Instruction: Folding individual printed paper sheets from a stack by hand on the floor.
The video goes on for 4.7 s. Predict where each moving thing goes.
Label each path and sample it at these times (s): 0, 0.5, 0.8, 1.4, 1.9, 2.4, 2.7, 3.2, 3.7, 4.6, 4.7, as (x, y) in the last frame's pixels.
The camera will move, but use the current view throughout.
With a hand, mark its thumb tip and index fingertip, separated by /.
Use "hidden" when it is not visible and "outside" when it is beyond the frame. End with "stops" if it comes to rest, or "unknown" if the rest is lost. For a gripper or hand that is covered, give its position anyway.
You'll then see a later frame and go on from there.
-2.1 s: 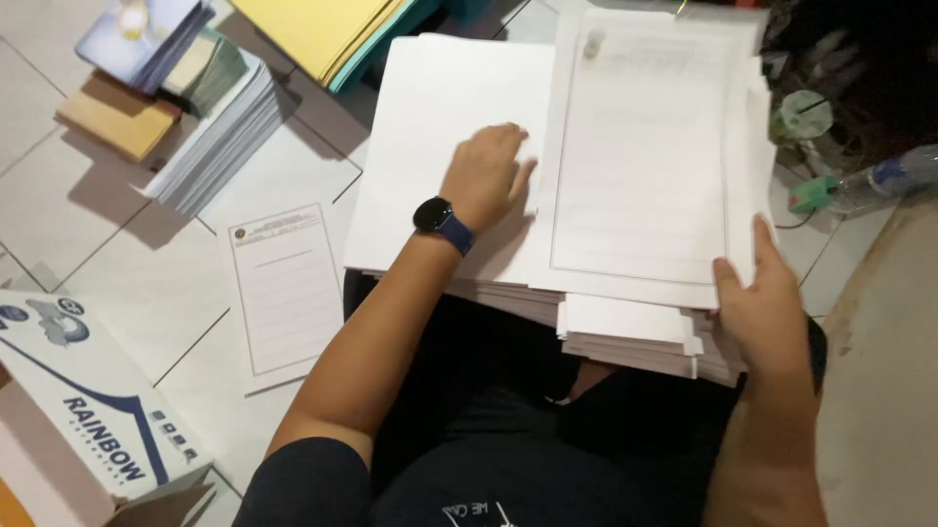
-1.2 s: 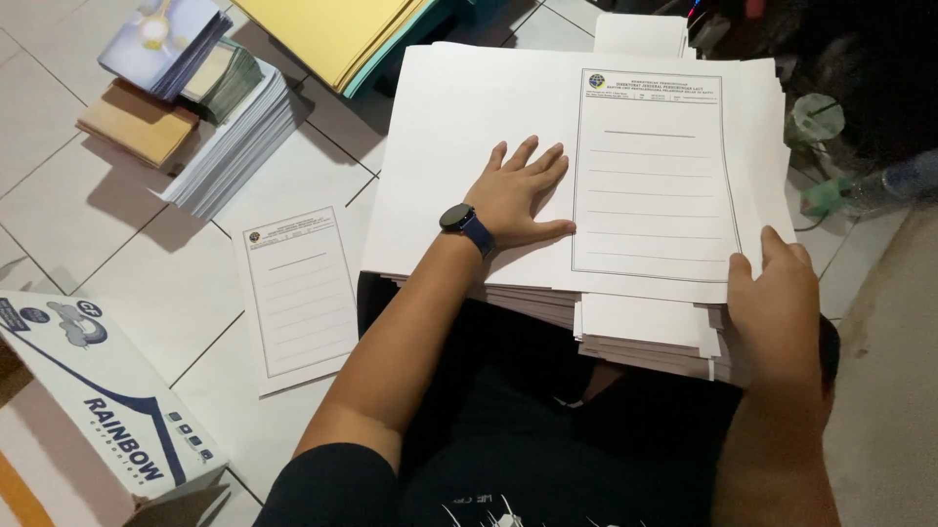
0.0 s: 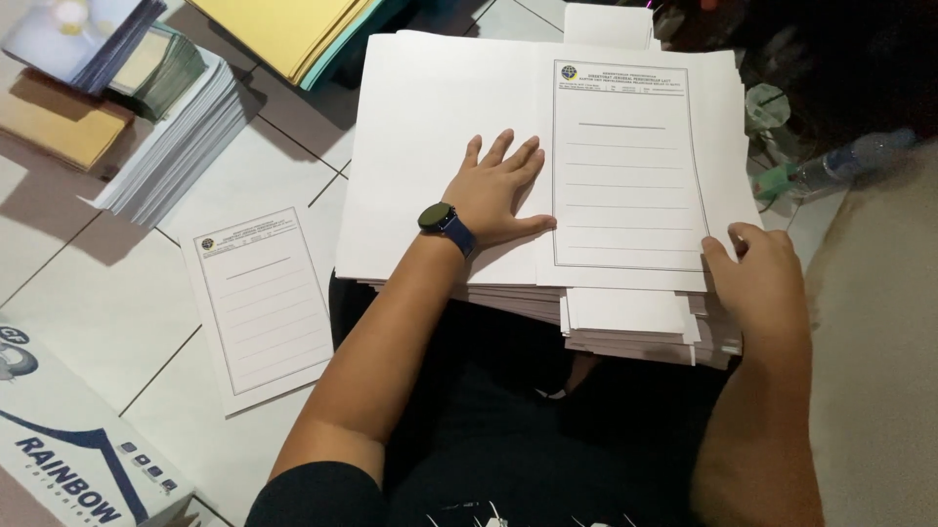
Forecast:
white printed paper folder: (639, 167) (625, 155) (625, 143) (543, 167) (543, 173) (535, 182) (541, 181) (541, 180) (541, 174) (547, 173) (549, 174)
left hand: (553, 226)/(541, 153) (542, 205)/(540, 151) (529, 190)/(537, 154) (357, 137)/(327, 85) (515, 150)/(503, 110) (497, 143)/(497, 109) (528, 158)/(517, 117) (535, 156)/(524, 116) stops
right hand: (713, 245)/(737, 235) (790, 196)/(715, 170) (601, 233)/(590, 226) (537, 267)/(526, 234) (528, 217)/(525, 166) (504, 123)/(518, 75) (567, 228)/(573, 182) (702, 248)/(685, 216) (689, 240)/(724, 194) (648, 225)/(649, 170) (652, 252)/(655, 184)

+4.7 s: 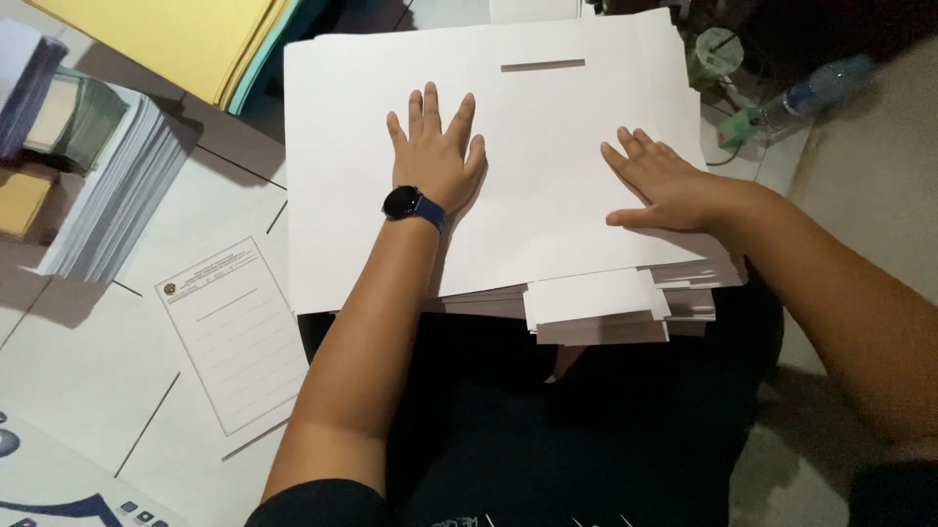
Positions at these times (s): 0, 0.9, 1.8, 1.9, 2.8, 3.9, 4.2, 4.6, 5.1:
white printed paper folder: (495, 158) (497, 159) (510, 154) (512, 155) (524, 152) (365, 236) stops
left hand: (477, 139)/(468, 97) (482, 143)/(470, 98) (488, 143)/(480, 97) (486, 143)/(479, 98) (496, 53)/(470, 16) (226, 393)/(202, 386) (245, 412)/(190, 424) (209, 419)/(196, 434) (196, 425)/(196, 431)
right hand: (614, 220)/(607, 150) (517, 150)/(546, 87) (611, 112)/(655, 61) (602, 188)/(653, 132) (577, 260)/(620, 211) (278, 410)/(258, 326) (312, 414)/(297, 378) (304, 418)/(294, 383) (313, 402)/(287, 365)

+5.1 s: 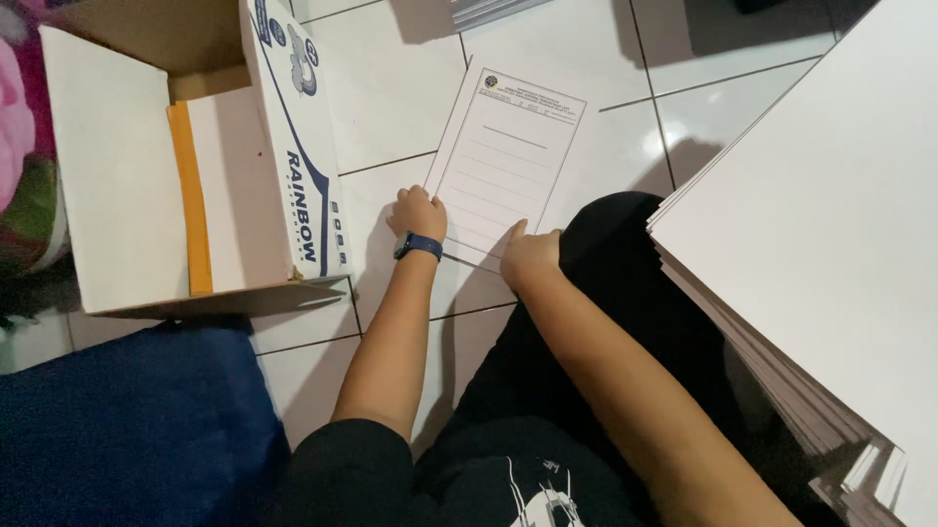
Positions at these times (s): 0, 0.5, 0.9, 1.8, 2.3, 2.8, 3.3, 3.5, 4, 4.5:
white printed paper folder: (506, 167) (505, 166) (503, 167) (746, 99) outside outside outside outside outside outside
left hand: (431, 199)/(424, 202) (428, 198)/(424, 195) (434, 190)/(425, 186) (576, 152)/(558, 177) outside (919, 325)/outside (913, 320)/outside (919, 320)/outside (922, 318)/outside (927, 283)/outside
right hand: (519, 268)/(523, 223) (522, 264)/(522, 223) (523, 271)/(520, 225) (843, 321)/outside outside outside outside outside outside outside

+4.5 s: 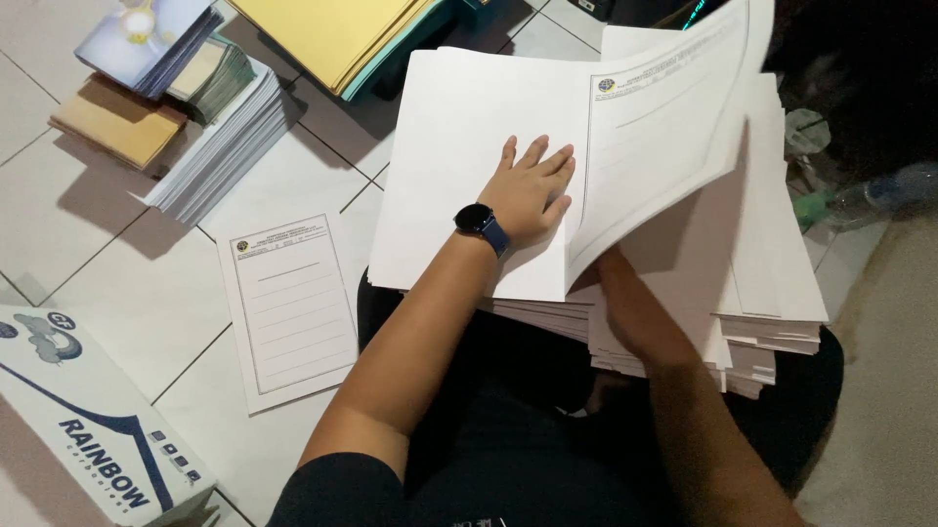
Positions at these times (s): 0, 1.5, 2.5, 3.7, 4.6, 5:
white printed paper folder: (660, 139) (603, 189) (592, 183) (584, 180) (575, 186) (573, 183)
left hand: (565, 201)/(573, 165) (588, 163)/(586, 131) (586, 157)/(583, 121) stops
right hand: (607, 246)/(597, 220) (588, 274)/(606, 249) (753, 309)/(768, 261) (721, 200)/(756, 211) (726, 142)/(750, 136) (727, 150)/(742, 149)

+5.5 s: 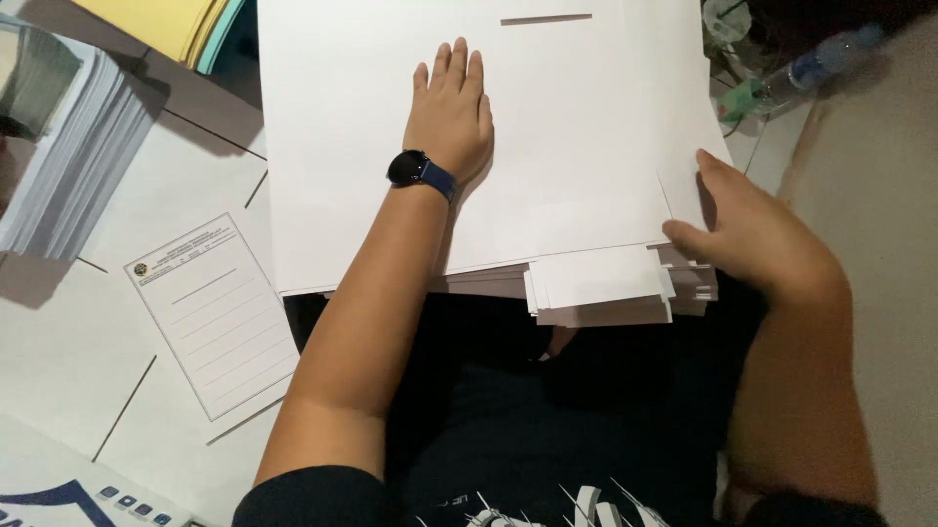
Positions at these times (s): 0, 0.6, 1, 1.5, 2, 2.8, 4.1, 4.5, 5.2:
white printed paper folder: (491, 124) (494, 132) (490, 127) (499, 135) (500, 120) (505, 130) (500, 118) (503, 124) (509, 113)
left hand: (480, 98)/(474, 53) (479, 100)/(471, 55) (500, 114)/(493, 59) (497, 104)/(485, 54) (498, 104)/(489, 57) (500, 111)/(485, 58) (503, 136)/(482, 88) (500, 117)/(477, 72) (486, 202)/(476, 154)
right hand: (667, 238)/(705, 158) (760, 220)/(748, 158) (627, 159)/(664, 100) (615, 49)/outside (613, 192)/(613, 102) (518, 120)/(545, 46) (552, 227)/(580, 174) (555, 228)/(585, 179) (545, 220)/(572, 169)

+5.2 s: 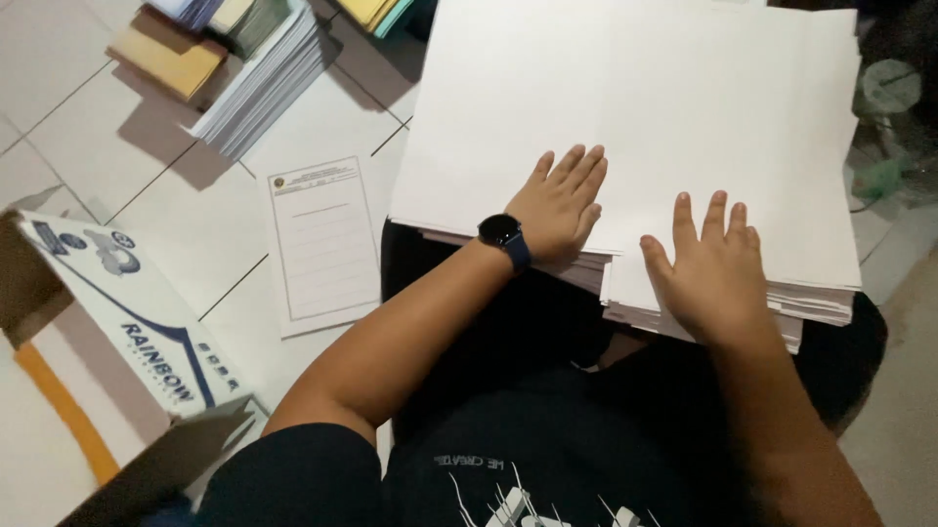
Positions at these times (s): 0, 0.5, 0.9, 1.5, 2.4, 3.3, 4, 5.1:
white printed paper folder: (630, 132) (616, 159) stops
white printed paper folder: (322, 242) (322, 242) (323, 241) (324, 244) (187, 190) (715, 159) stops
left hand: (596, 206)/(599, 160) (298, 275)/(285, 261) (303, 297)/(260, 302) (279, 295)/(260, 298) (106, 302)/(100, 318) (614, 173)/(613, 107) (612, 185)/(615, 107) (622, 181)/(615, 109)
right hand: (647, 238)/(687, 199) (354, 309)/(401, 221) (372, 351)/(378, 320) (374, 346)/(377, 331) (314, 302)/(351, 223) (806, 248)/(835, 206) (807, 249)/(835, 228) (841, 218)/(846, 209)

